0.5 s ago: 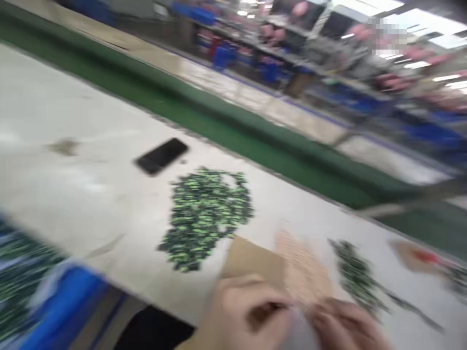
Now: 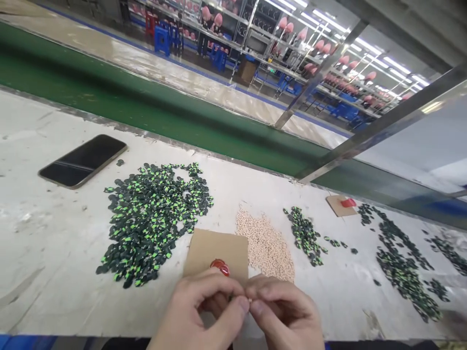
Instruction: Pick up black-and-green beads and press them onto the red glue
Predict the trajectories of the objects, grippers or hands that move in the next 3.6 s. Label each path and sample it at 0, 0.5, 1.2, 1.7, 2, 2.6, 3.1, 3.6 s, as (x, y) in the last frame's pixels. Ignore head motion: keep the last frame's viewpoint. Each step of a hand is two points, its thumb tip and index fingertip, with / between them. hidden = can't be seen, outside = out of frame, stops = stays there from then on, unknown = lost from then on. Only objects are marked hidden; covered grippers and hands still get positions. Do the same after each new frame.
black-and-green bead: hidden hidden (206, 277) (214, 282) (235, 297) (234, 308) (283, 257) hidden
tiny pink piece: hidden (242, 299) (228, 280) (249, 285) (248, 298) (237, 308) hidden hidden

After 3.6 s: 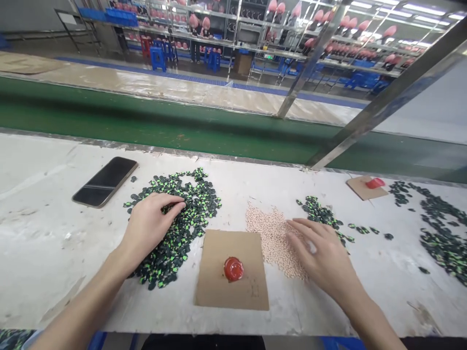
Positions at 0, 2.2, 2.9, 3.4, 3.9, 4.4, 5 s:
black-and-green bead: hidden hidden (212, 274) (244, 296) (245, 306) (240, 301) (279, 278)
tiny pink piece: hidden hidden (245, 277) (255, 297) (250, 307) (242, 297) hidden

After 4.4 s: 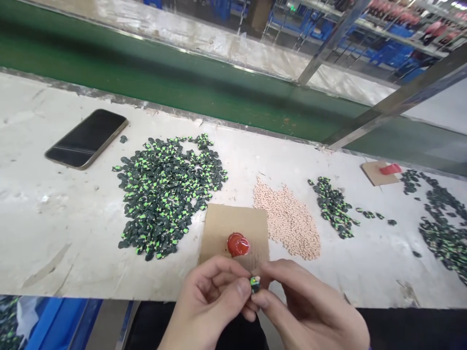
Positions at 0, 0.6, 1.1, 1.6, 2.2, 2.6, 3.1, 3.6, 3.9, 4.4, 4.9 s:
black-and-green bead: (255, 283) (291, 257) hidden hidden hidden hidden hidden hidden hidden hidden hidden
tiny pink piece: hidden hidden hidden hidden hidden hidden (256, 280) (260, 271) (252, 253) (248, 253) (276, 265)
left hand: (259, 279)/(250, 287) (234, 250)/(241, 243) (197, 196)/(201, 205) (192, 181)/(191, 188) (250, 248)/(269, 254) (262, 278)/(289, 285) (251, 274)/(254, 304) (239, 280)/(247, 283) (207, 262)/(218, 277) (205, 257)/(215, 253) (218, 261)/(232, 258)
right hand: (253, 288)/(264, 269) (293, 253)/(295, 257) (322, 210)/(314, 206) (285, 208)/(274, 212) (305, 253)/(306, 244) (284, 278)/(295, 268) (256, 281)/(254, 288) (263, 265)/(263, 280) (259, 251)/(256, 260) (253, 251)/(247, 257) (279, 259)/(277, 269)

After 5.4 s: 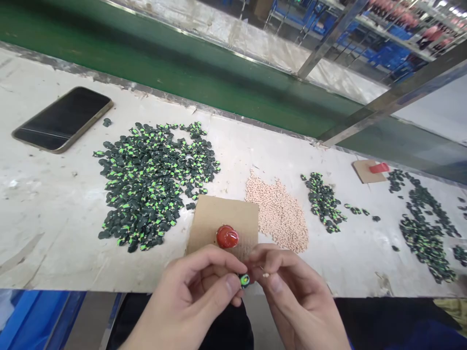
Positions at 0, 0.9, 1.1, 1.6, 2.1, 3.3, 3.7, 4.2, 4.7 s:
black-and-green bead: (244, 280) (245, 286) (247, 278) (312, 247) hidden hidden hidden hidden hidden
tiny pink piece: (266, 275) (249, 284) (251, 274) hidden hidden hidden hidden hidden hidden
black-and-green bead: hidden hidden hidden hidden hidden (232, 186) (222, 207) (211, 229) (201, 248)
tiny pink piece: hidden hidden hidden hidden hidden hidden hidden (273, 276) (239, 248)
left hand: (246, 279)/(247, 280) (251, 285)/(250, 281) (250, 268)/(238, 270) (198, 228)/(206, 208) (194, 199)/(207, 200) (235, 190)/(246, 192) (265, 261)/(297, 270) (250, 268)/(275, 285) (204, 248)/(210, 247)
right hand: (266, 273)/(267, 277) (243, 281)/(245, 295) (241, 284)/(253, 269) (309, 247)/(311, 247) (330, 219)/(328, 213) (311, 227)/(298, 225) (296, 266)/(302, 262) (273, 276)/(274, 278) (244, 251)/(238, 257)

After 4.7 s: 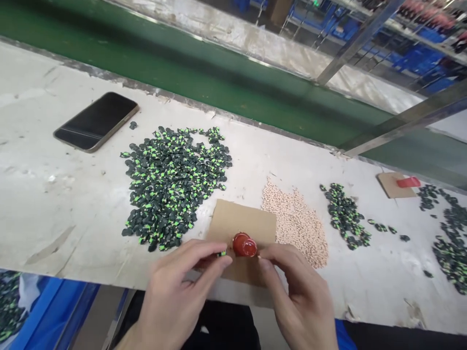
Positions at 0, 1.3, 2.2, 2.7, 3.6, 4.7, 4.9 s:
black-and-green bead: (222, 254) (276, 281) (340, 235) hidden hidden hidden hidden
tiny pink piece: (258, 257) (285, 282) hidden hidden hidden hidden hidden
tiny pink piece: hidden hidden hidden hidden (335, 269) (292, 284) (284, 276)
left hand: (224, 254)/(232, 253) (283, 289)/(282, 278) (231, 194)/(240, 200) unknown
right hand: (263, 260)/(257, 266) (283, 281)/(285, 284) (338, 241)/(332, 239) (318, 223)/(311, 213) (340, 270)/(328, 264) (293, 283)/(289, 289) (290, 273)/(283, 281)

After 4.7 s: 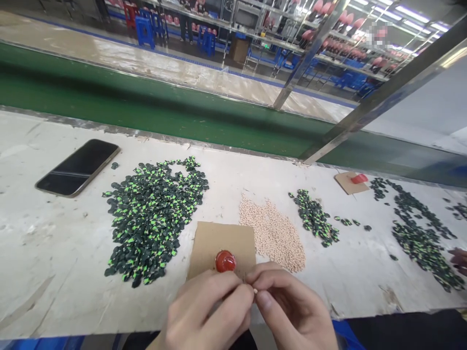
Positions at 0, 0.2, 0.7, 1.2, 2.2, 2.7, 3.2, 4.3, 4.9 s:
black-and-green bead: hidden hidden (208, 274) (217, 279) (240, 299) (241, 295) hidden hidden hidden
tiny pink piece: (255, 291) (253, 286) (238, 270) (250, 276) (246, 299) (243, 291) hidden hidden hidden
left hand: (225, 286)/(254, 299) (223, 288)/(244, 287) (205, 278)/(214, 274) (215, 284)/(224, 277) (246, 296)/(242, 296) (243, 290)/(237, 299) (216, 287)/(223, 269) (183, 250)/(177, 246) (254, 284)/(273, 289)
right hand: (257, 290)/(253, 296) (258, 282)/(253, 291) (246, 270)/(236, 275) (253, 273)/(247, 278) (246, 294)/(243, 304) (235, 305)/(247, 281) unknown

